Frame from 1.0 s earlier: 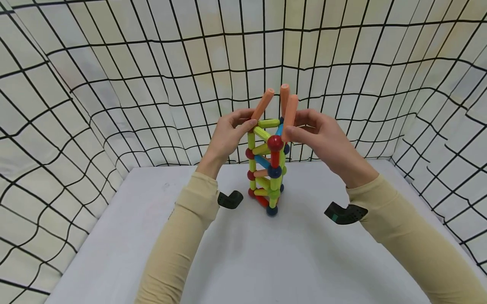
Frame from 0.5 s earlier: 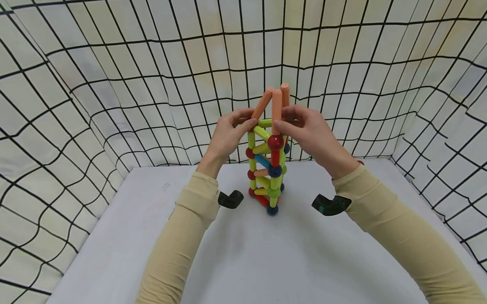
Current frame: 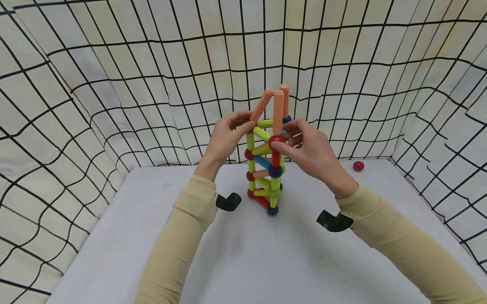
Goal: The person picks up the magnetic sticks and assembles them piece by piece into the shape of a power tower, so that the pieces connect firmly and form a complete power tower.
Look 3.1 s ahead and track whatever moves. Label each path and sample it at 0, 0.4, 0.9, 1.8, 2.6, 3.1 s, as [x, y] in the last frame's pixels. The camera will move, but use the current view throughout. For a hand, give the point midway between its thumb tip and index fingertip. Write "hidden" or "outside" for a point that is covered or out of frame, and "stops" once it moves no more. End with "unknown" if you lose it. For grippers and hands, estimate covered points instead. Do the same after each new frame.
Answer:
red magnetic ball: [358, 166] [358, 166] [358, 166] [347, 169] [270, 77] hidden
right hand: [270, 136] [281, 129] [342, 146] [330, 165] [265, 73] unknown

